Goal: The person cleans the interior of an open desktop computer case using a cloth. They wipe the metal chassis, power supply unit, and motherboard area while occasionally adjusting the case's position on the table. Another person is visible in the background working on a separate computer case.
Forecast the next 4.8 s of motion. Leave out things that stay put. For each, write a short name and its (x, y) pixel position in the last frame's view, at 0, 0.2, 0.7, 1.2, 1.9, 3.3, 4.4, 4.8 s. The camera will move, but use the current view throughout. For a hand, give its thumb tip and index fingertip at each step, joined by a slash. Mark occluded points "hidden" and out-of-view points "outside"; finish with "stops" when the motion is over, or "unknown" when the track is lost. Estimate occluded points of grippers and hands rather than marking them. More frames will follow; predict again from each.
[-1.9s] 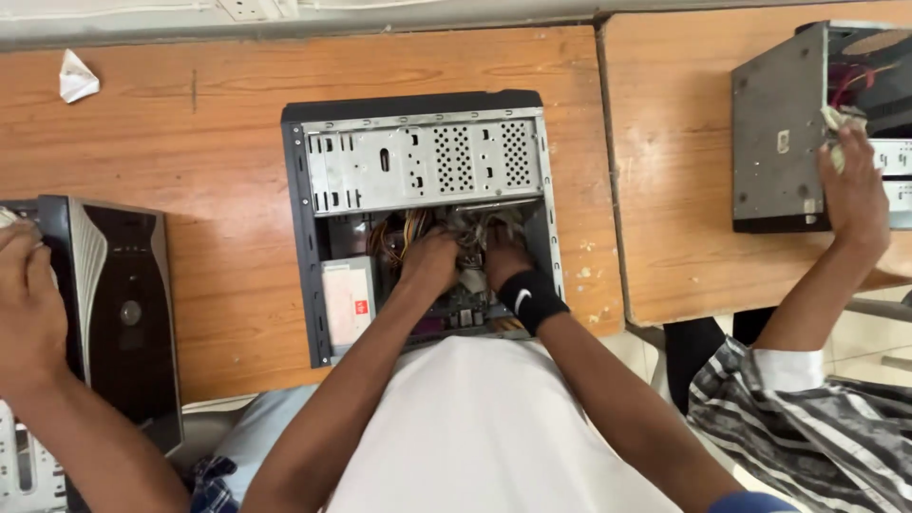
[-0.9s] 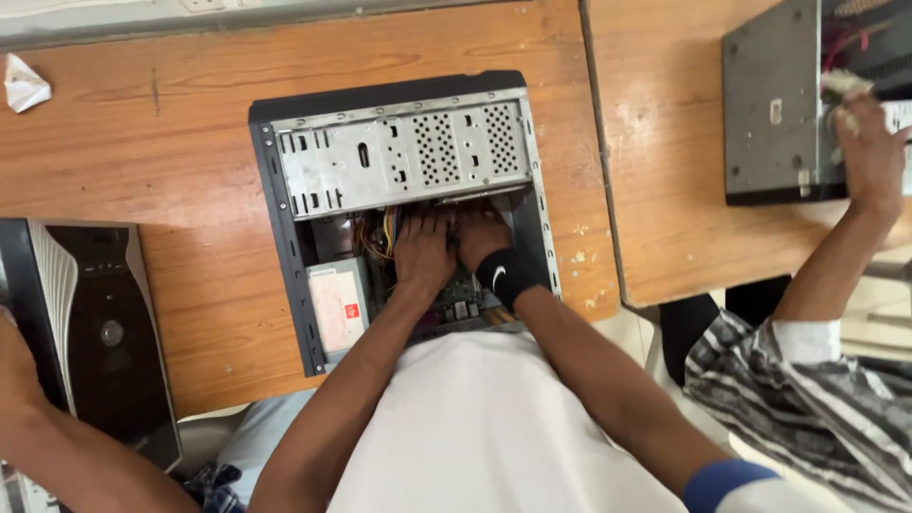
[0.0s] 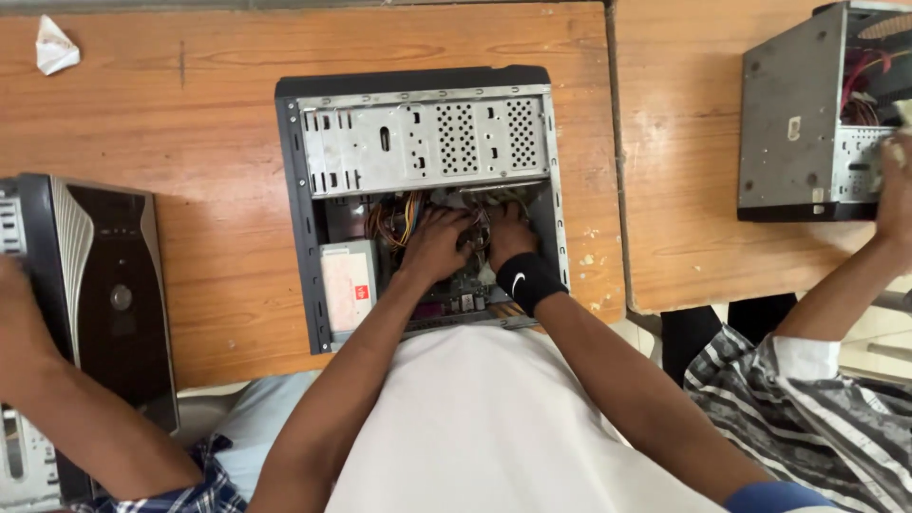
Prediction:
pale green cleaning cloth: (492, 207) (499, 279) (482, 269) (466, 238) (364, 216) (378, 217) stops
left hand: (469, 246)/(472, 215) (471, 243)/(471, 214) (438, 239)/(440, 214) (451, 220)/(434, 210) (453, 283)/(441, 271) (347, 234)/(344, 195) (337, 226)/(332, 182) (342, 233)/(338, 193)
right hand: (499, 249)/(502, 215) (503, 278)/(509, 266) (488, 259)/(499, 230) (460, 240)/(459, 213) (407, 227)/(390, 218) (382, 223)/(369, 199) (377, 222)/(370, 219) (384, 216)/(383, 219)

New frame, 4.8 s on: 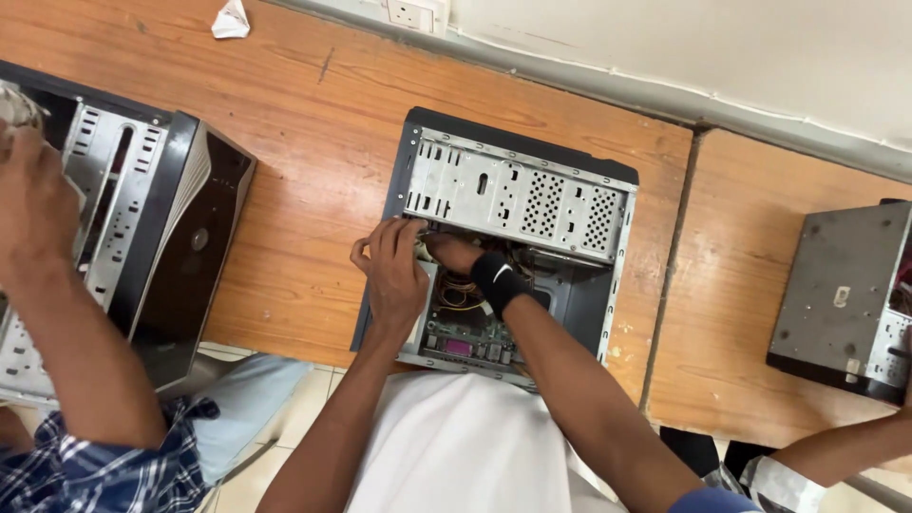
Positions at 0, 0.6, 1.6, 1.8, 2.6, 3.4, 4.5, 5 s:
pale green cleaning cloth: (423, 242) (405, 275) (402, 291) (403, 293) (407, 255) (396, 282) (415, 301) (442, 342)
left hand: (409, 257)/(421, 224) (381, 235)/(375, 216) (385, 237)/(379, 215) (383, 240)/(377, 220) (389, 240)/(387, 219) (386, 242)/(380, 224) (382, 244)/(376, 226) (378, 236)/(372, 216)
right hand: (433, 248)/(430, 250) (406, 311)/(416, 284) (408, 357)/(401, 309) (400, 353)/(399, 302) (391, 296)/(404, 256) (395, 331)/(395, 283) (430, 325)/(419, 292) (443, 342)/(444, 327)

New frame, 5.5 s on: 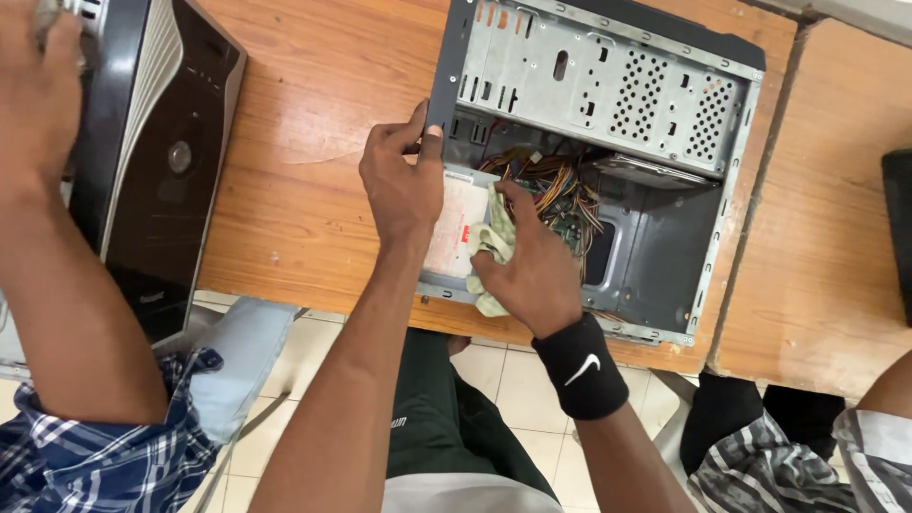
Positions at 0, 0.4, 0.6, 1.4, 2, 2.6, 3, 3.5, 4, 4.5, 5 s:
pale green cleaning cloth: (492, 245) (489, 246) (489, 247) (477, 194) (497, 180) (479, 270) (510, 270) (557, 293) (579, 258) (503, 258) (501, 219)
left hand: (436, 131)/(426, 102) (437, 131)/(429, 103) (437, 133)/(430, 105) (443, 136)/(436, 108) (448, 150)/(431, 98) (456, 157)/(448, 95) (456, 158)/(452, 90) (455, 158)/(451, 89) (453, 159)/(450, 93) (452, 161)/(452, 95) (444, 169)/(450, 95)
right hand: (482, 257)/(504, 186) (474, 257)/(499, 191) (474, 258)/(500, 194) (485, 261)/(472, 189) (480, 226)/(507, 160) (493, 177)/(471, 183) (515, 211)/(499, 218) (568, 279)/(575, 248) (643, 224)/(599, 224) (507, 260)/(500, 248) (509, 209)/(476, 205)

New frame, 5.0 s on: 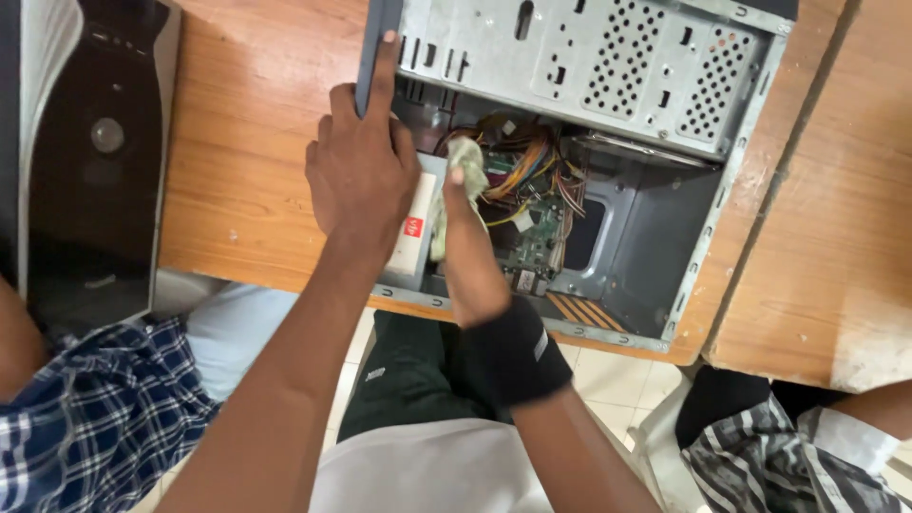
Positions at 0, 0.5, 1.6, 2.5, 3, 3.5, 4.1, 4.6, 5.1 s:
pale green cleaning cloth: (459, 185) (443, 214) (448, 222) (431, 222) (452, 167) (459, 190) (462, 194) (407, 195) (396, 194)
left hand: (390, 125)/(383, 32) (393, 127)/(390, 33) (390, 128)/(386, 39) (392, 124)/(387, 32) (390, 122)/(379, 36) (388, 83)/(381, 35) (384, 94)/(374, 44) (375, 102)/(371, 51) (371, 105)/(366, 52)
right hand: (461, 175)/(436, 166) (484, 183)/(426, 180) (478, 167)/(426, 169) (451, 170)/(423, 177) (479, 137)/(435, 130) (409, 249)/(418, 195) (403, 263)/(422, 187) (395, 276)/(381, 198) (391, 238)/(391, 163)

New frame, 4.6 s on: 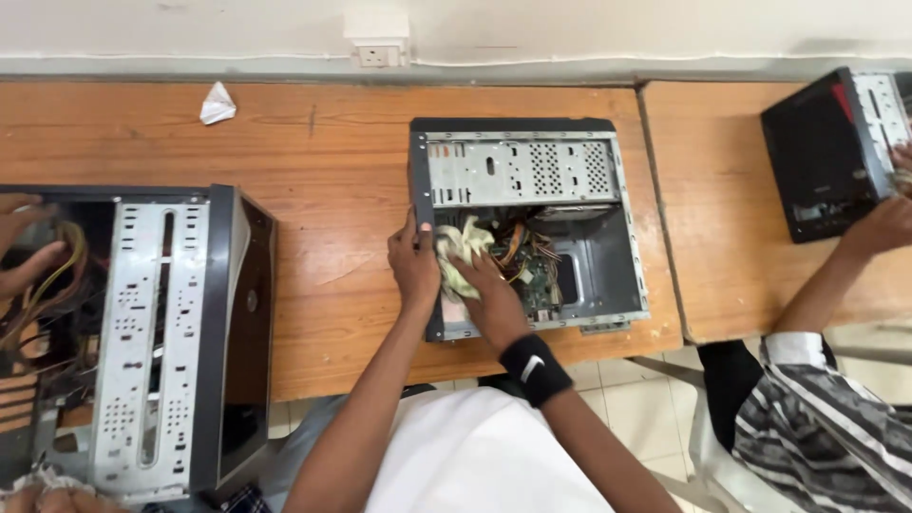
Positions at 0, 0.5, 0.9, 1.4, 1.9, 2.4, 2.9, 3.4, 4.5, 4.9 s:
pale green cleaning cloth: (463, 252) (456, 256) (468, 315) (552, 290) (535, 290) (556, 265) (521, 261) (552, 229) (515, 315) (530, 273)
left hand: (426, 225)/(414, 206) (424, 227)/(412, 207) (424, 225)/(413, 206) (425, 226)/(413, 207) (427, 225)/(416, 208) (483, 251)/(476, 236) (483, 255)/(469, 246) stops
right hand: (468, 301)/(453, 256) (458, 283)/(451, 240) (496, 342)/(475, 308) (552, 291)/(562, 271) (540, 282)/(546, 264) (562, 261)/(567, 245) (520, 255)/(527, 242) (546, 232)/(579, 228) (529, 321)/(522, 313) (542, 251)/(543, 241)

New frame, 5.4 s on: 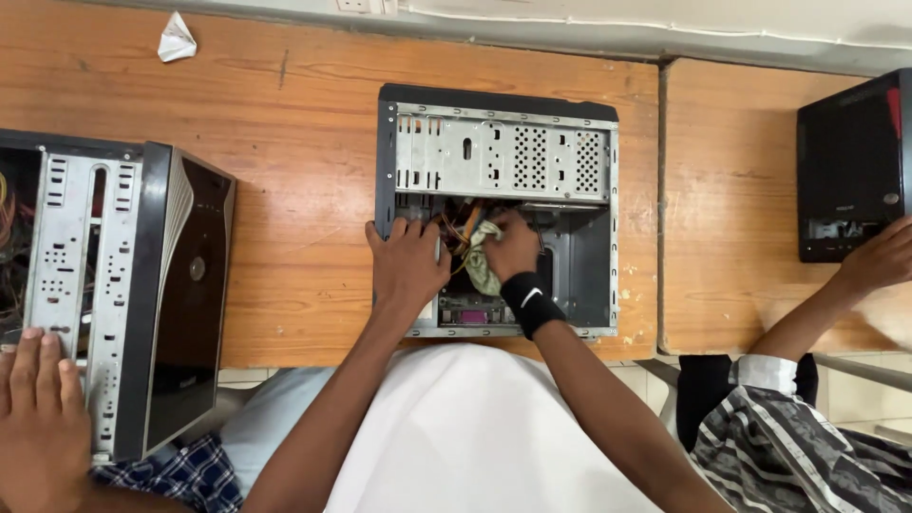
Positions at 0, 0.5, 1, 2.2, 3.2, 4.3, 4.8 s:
pale green cleaning cloth: (482, 258) (494, 265) (455, 307) (457, 305) (525, 294) (632, 224) (500, 219)
left hand: (443, 250)/(430, 237) (442, 250)/(430, 235) (440, 250)/(427, 233) (439, 244)/(426, 230) (449, 233)/(435, 218) (438, 239)/(436, 234) (418, 170)/(412, 150)
right hand: (489, 237)/(499, 226) (507, 252)/(507, 236) (459, 312)/(476, 304) (464, 310)/(466, 296) (539, 300)/(543, 284) (624, 243)/(648, 224) (507, 195)/(530, 198)

